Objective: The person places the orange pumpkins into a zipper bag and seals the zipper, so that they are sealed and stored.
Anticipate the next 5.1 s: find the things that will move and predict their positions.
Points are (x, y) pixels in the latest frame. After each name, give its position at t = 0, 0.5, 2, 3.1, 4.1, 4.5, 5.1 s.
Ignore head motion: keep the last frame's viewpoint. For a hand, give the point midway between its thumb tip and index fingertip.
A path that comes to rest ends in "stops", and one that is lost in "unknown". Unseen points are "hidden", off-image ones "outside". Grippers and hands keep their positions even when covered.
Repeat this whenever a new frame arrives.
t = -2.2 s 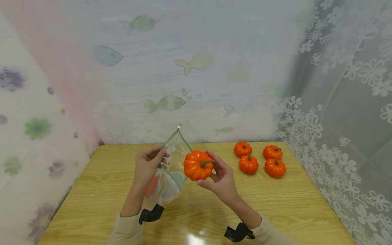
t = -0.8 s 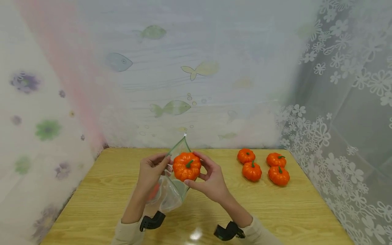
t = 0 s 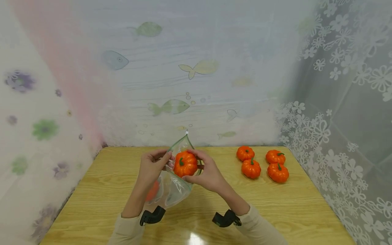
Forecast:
small orange pumpkin: (186, 165) (185, 166) (175, 184) (156, 195) (154, 199) stops
right hand: (183, 163) (182, 164) (181, 168) (221, 159) (250, 161) stops

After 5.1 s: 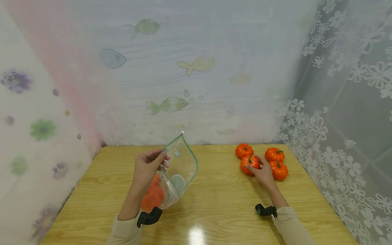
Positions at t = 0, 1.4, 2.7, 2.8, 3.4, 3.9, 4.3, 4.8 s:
small orange pumpkin: (250, 165) (250, 168) (239, 175) (238, 175) (229, 181) (224, 182) (214, 181) (201, 170)
right hand: (249, 160) (252, 160) (241, 169) (240, 169) (231, 173) (228, 174) (219, 174) (206, 163)

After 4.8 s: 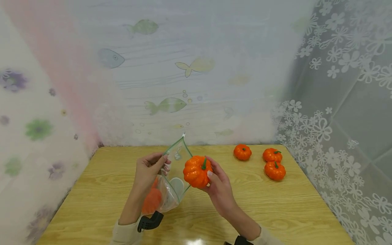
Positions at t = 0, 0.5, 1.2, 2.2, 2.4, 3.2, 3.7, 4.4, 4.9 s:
small orange pumpkin: (198, 172) (183, 167) (185, 171) (179, 179) (178, 181) (158, 187) (157, 188) hidden hidden
right hand: (204, 164) (189, 158) (186, 163) (177, 171) (177, 173) (185, 160) (212, 162) (258, 174) (282, 177)

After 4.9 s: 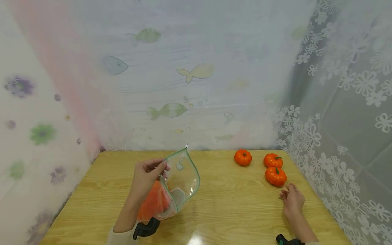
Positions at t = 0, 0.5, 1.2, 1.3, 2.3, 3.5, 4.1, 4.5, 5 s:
clear zipper bag with green seal: (169, 186) (169, 186) (168, 183) (168, 183) (174, 200) (164, 184) (173, 197) stops
small orange pumpkin: (276, 176) (275, 176) (269, 175) (268, 175) (268, 174) (231, 177) (227, 185) (220, 186) (202, 186)
left hand: (167, 162) (166, 161) (165, 160) (165, 161) (169, 174) (162, 161) (168, 172) (167, 172) (170, 174)
right hand: (286, 182) (283, 175) (274, 173) (274, 173) (271, 170) (235, 172) (230, 177) (225, 178) (207, 176)

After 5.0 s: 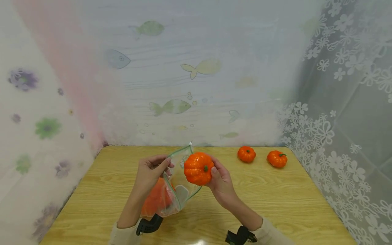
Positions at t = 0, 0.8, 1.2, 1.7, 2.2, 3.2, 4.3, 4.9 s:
small orange pumpkin: (199, 169) (190, 169) (188, 169) (184, 171) (184, 169) (182, 169) (173, 170) (170, 169)
left hand: (170, 159) (173, 158) (174, 157) (173, 154) (172, 154) (173, 155) (173, 153) (167, 149)
right hand: (205, 162) (194, 161) (192, 164) (185, 166) (187, 164) (184, 164) (180, 165) (196, 160)

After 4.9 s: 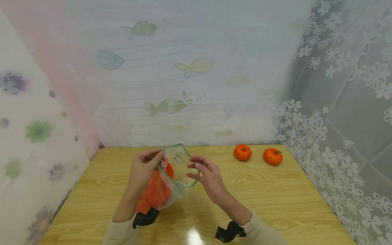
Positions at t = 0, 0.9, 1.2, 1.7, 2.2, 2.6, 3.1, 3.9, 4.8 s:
small orange pumpkin: (166, 171) (163, 170) (161, 170) (160, 169) (159, 166) (159, 168) (160, 172) stops
small orange pumpkin: (243, 152) (243, 152) (243, 152) (242, 152) (242, 151) (243, 152) (241, 155) (235, 161) (217, 183)
left hand: (163, 151) (158, 149) (155, 150) (154, 149) (153, 148) (154, 149) (156, 153) stops
right hand: (191, 161) (239, 159) (251, 156) (249, 153) (247, 151) (247, 150) (243, 151) (236, 156) (219, 176)

